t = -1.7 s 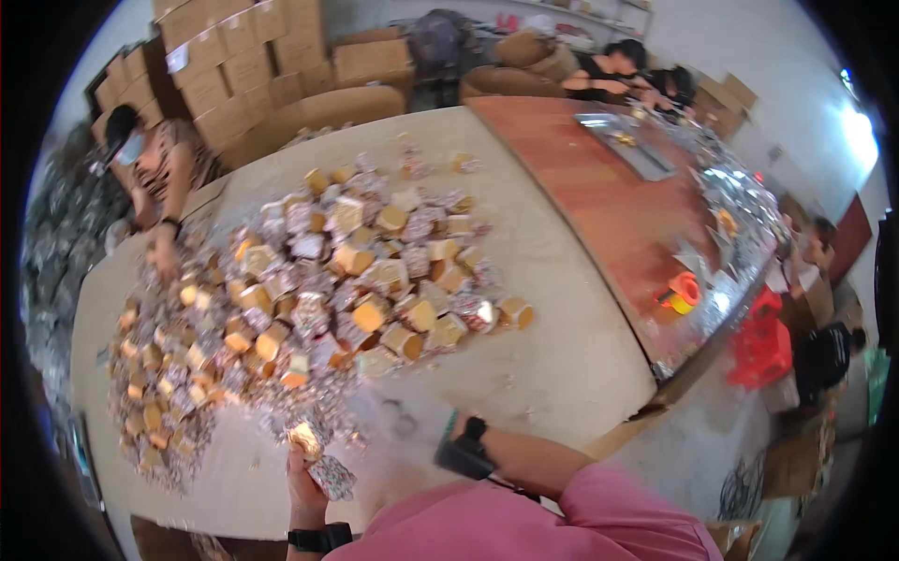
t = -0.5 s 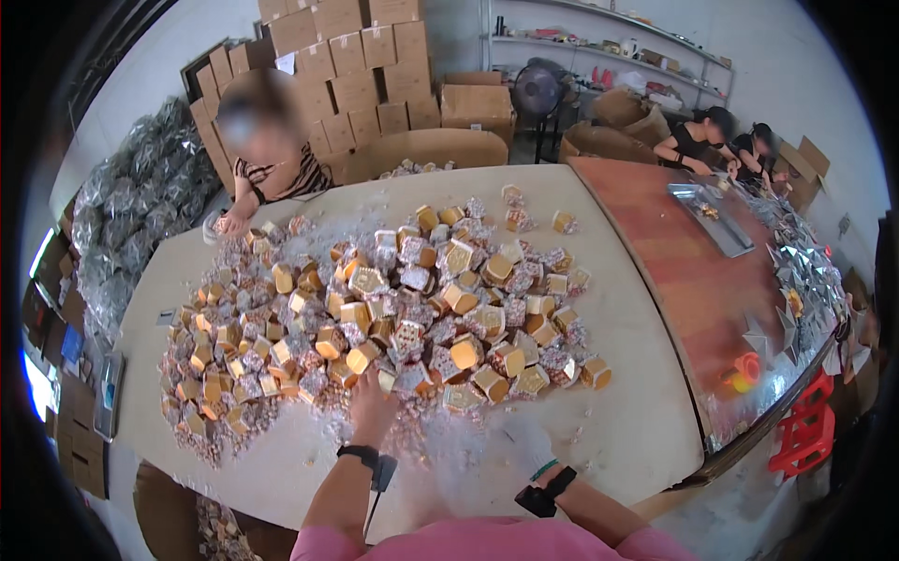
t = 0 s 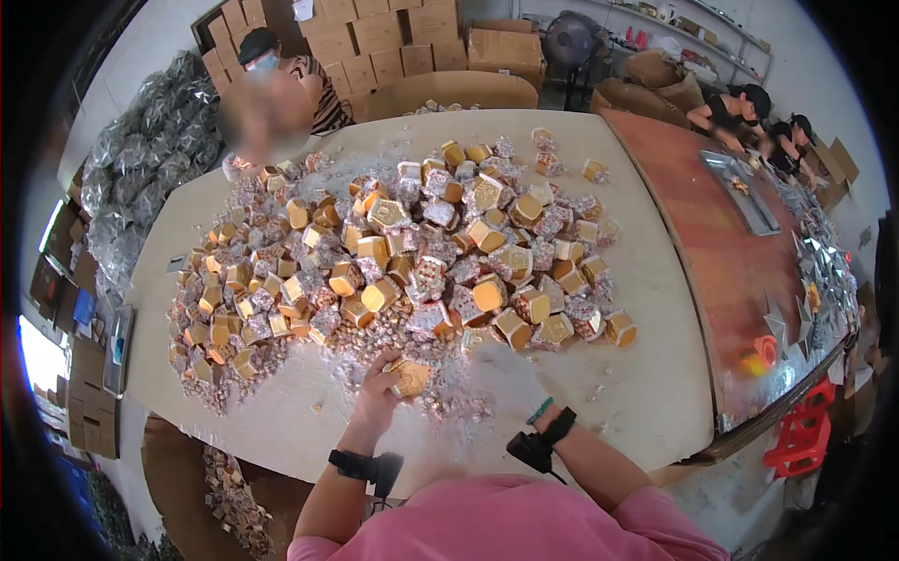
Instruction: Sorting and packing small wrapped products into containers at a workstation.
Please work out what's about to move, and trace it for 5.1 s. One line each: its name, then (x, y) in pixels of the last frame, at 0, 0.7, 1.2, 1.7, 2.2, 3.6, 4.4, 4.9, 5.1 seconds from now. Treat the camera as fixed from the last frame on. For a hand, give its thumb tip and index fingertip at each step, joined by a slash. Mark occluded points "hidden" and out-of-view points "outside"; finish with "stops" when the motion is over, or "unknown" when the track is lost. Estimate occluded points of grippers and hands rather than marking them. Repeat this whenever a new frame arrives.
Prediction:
wrapped gingerbread house ornament: (409, 377) (418, 395) (408, 392) hidden hidden (431, 441) (224, 483) hidden hidden
wrapped gingerbread house ornament: (479, 341) (479, 341) (479, 341) hidden hidden (434, 388) (213, 466) hidden hidden
left hand: (395, 378)/(400, 356) (396, 368)/(403, 374) (392, 372)/(403, 369) (472, 358)/(481, 332) (475, 371)/(476, 350) (425, 398)/(411, 375) (203, 481)/(214, 473) (388, 368)/(385, 351) (448, 334)/(452, 316)
right hand: (478, 365)/(478, 369) (447, 386)/(454, 417) (484, 372)/(485, 391) (550, 381)/(545, 387) (534, 377)/(528, 391) (511, 366)/(511, 379) (524, 397)/(522, 398) (511, 413)/(505, 412) (524, 416)/(518, 415)

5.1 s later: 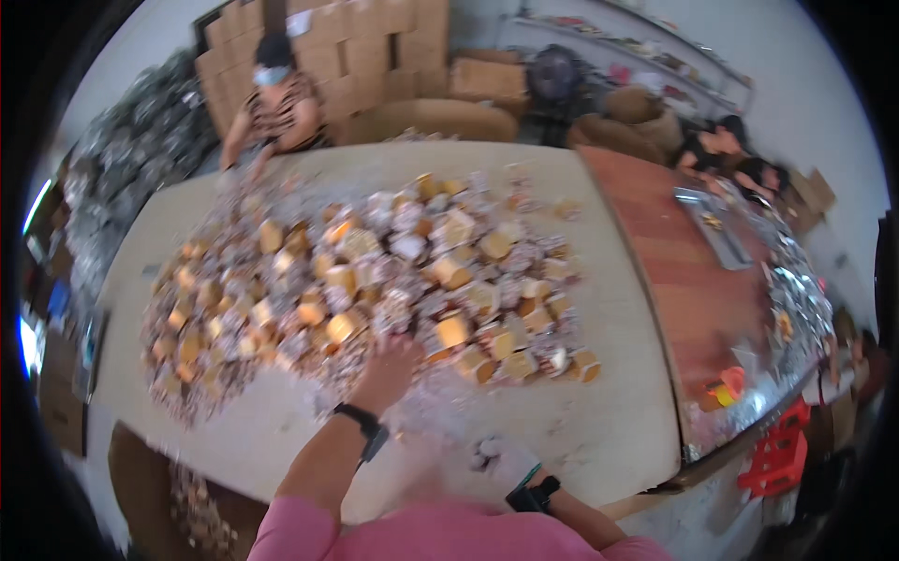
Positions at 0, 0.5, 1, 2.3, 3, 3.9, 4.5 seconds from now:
wrapped gingerbread house ornament: (390, 352) (385, 349) (378, 400) (393, 435) hidden (421, 422) hidden
wrapped gingerbread house ornament: (475, 365) (475, 365) (475, 365) (475, 365) (475, 365) (457, 374) (433, 433)
left hand: (408, 368)/(412, 351) (386, 362)/(373, 331) (379, 422)/(364, 396) (377, 408)/(388, 416) (437, 393)/(440, 373) (435, 388)/(439, 363) (425, 455)/(422, 423)
right hand: (484, 449)/(478, 449) (476, 444)/(470, 446) (460, 440)/(463, 445) (429, 422)/(429, 453) (493, 414)/(491, 430) (497, 417)/(494, 428) (459, 430)/(463, 448)

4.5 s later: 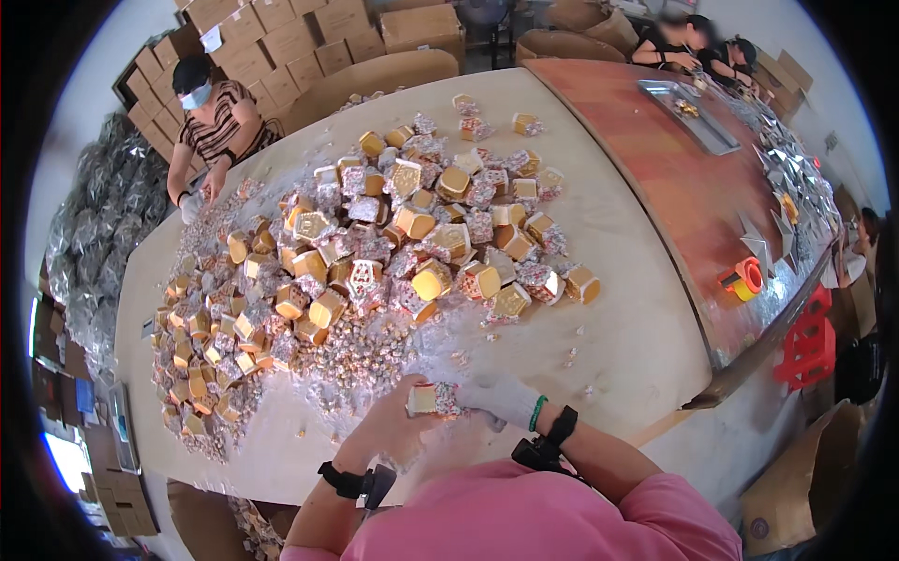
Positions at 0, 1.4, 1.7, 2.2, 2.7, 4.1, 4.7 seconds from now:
wrapped gingerbread house ornament: (479, 280) (479, 280) (479, 280) (479, 280) (465, 330) (409, 445) hidden
wrapped gingerbread house ornament: (508, 302) (508, 302) (508, 302) (508, 302) (508, 302) (508, 302) (471, 305)
left hand: (432, 423)/(422, 390) (255, 498)/(254, 495) (398, 379)/(395, 367) (512, 324)/(491, 286) (466, 353)/(458, 330) (421, 420)/(420, 421) (492, 344)/(470, 339)
right hand: (457, 390)/(469, 407) (465, 391)/(465, 394) (487, 370)/(483, 376) (514, 384)/(513, 380) (492, 359)/(484, 363) (438, 463)/(438, 456) (548, 408)/(542, 408)

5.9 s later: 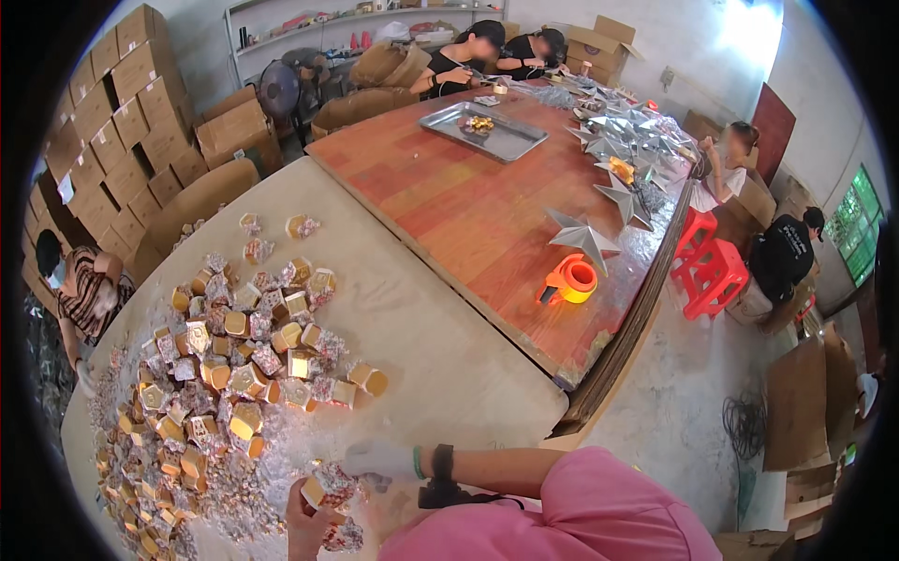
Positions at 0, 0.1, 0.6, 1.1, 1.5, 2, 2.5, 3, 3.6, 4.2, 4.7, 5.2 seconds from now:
wrapped gingerbread house ornament: (341, 534) (338, 535) (336, 536) (340, 517) (344, 501) (344, 510) (349, 515) (351, 502) hidden hidden hidden hidden
wrapped gingerbread house ornament: (330, 487) (329, 490) (318, 492) (270, 477) (280, 465) (290, 469) (290, 476) (300, 458) (304, 457) (286, 448) (278, 493) (281, 514)
wrapped gingerbread house ornament: (334, 391) (334, 391) (334, 391) (334, 391) (334, 391) (334, 391) (334, 391) (334, 391) (334, 391) (326, 426) (309, 463) (267, 465)
left hand: (328, 508)/(311, 482) (329, 512)/(316, 489) (318, 507)/(311, 491) (305, 487)/(298, 475) (321, 478)/(304, 462) (325, 488)/(313, 475) (324, 491)/(317, 481) (337, 474)/(322, 456) (344, 475)/(328, 450) (339, 480)/(323, 443) (300, 484)/(308, 462) (251, 484)/(279, 466)
right hand: (343, 466)/(360, 475) (344, 473)/(363, 482) (336, 463)/(355, 487) (385, 445)/(388, 449) (393, 446)/(392, 448) (393, 446)/(388, 452) (385, 439)/(381, 443) (365, 402)/(365, 405) (361, 416)/(357, 410) (344, 409)/(351, 414) (339, 432)/(343, 441) (340, 440)/(351, 443)

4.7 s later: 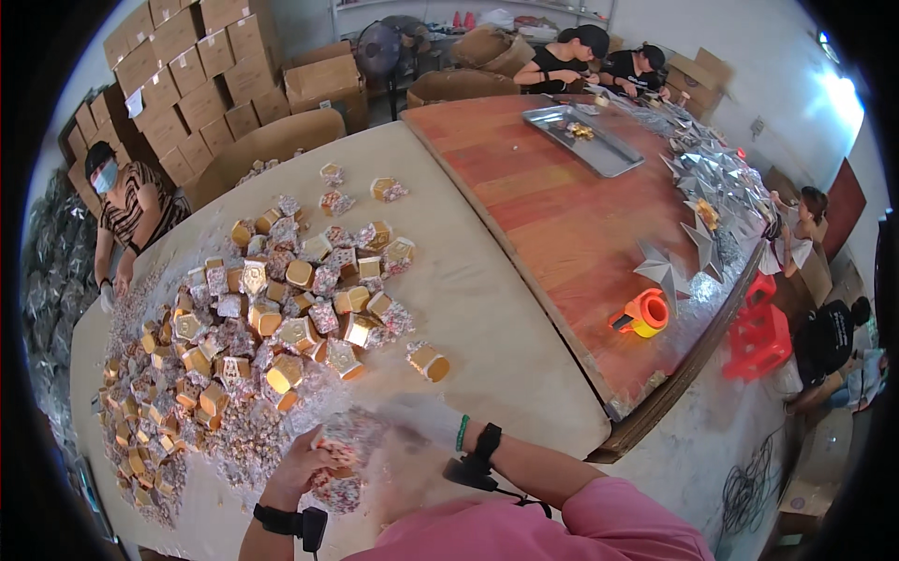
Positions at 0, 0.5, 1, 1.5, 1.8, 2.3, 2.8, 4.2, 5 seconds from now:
wrapped gingerbread house ornament: (337, 489) (313, 489) (316, 480) (330, 507) (329, 510) (332, 490) (296, 499) hidden hidden
wrapped gingerbread house ornament: (346, 438) (298, 430) (284, 429) (309, 459) (309, 457) (304, 431) (251, 482) hidden hidden
wrapped gingerbread house ornament: hidden (362, 427) (357, 443) (362, 453) (351, 464) (349, 440) (280, 473) hidden hidden
wrapped gingerbread house ornament: (428, 362) (428, 362) (428, 362) (428, 362) (428, 362) (428, 362) (428, 362) (428, 362) (353, 439)
left hand: (331, 458)/(342, 434) (275, 445)/(309, 431) (269, 445)/(289, 423) (296, 465)/(304, 449) (286, 461)/(306, 449) (282, 439)/(329, 433) (243, 490)/(266, 465) (315, 464)/(318, 461) (363, 461)/(336, 444)
right hand: (386, 413)/(386, 421) (384, 420)/(392, 425) (376, 429)/(388, 444) (372, 437)/(386, 451) (369, 449)/(391, 467) (386, 424)/(386, 442) (399, 428)/(406, 442) (421, 377)/(431, 360) (375, 419)/(378, 419)

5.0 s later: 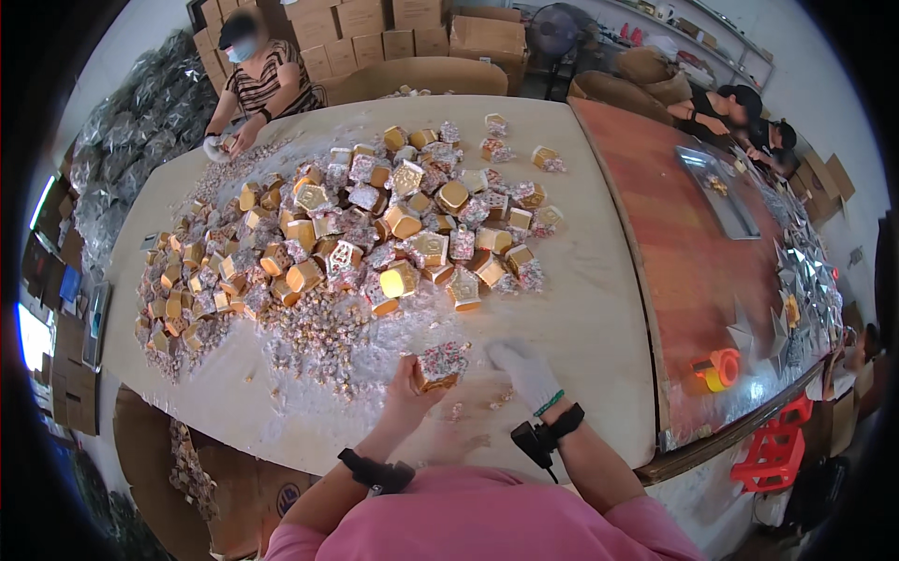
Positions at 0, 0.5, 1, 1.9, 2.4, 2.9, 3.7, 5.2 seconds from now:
wrapped gingerbread house ornament: (440, 367) (426, 389) (419, 363) (401, 398) (390, 420) (409, 417) (304, 422) hidden
wrapped gingerbread house ornament: hidden hidden hidden (394, 305) (413, 375) (414, 372) (277, 393) hidden
wrapped gingerbread house ornament: hidden hidden hidden hidden (382, 295) (382, 295) (382, 295) (371, 313)
left hand: (445, 391)/(425, 365) (403, 365)/(414, 369) (405, 345)/(416, 341) (390, 314)/(383, 310) (399, 401)/(395, 366) (400, 372)/(404, 362) (269, 403)/(286, 393) (382, 326)/(355, 301)
right hand: (484, 355)/(482, 357) (451, 380)/(454, 404) (470, 350)/(467, 367) (494, 357)/(489, 367) (445, 359)/(453, 387) (489, 338)/(490, 360) (495, 357)/(496, 374) (491, 377)/(487, 385)

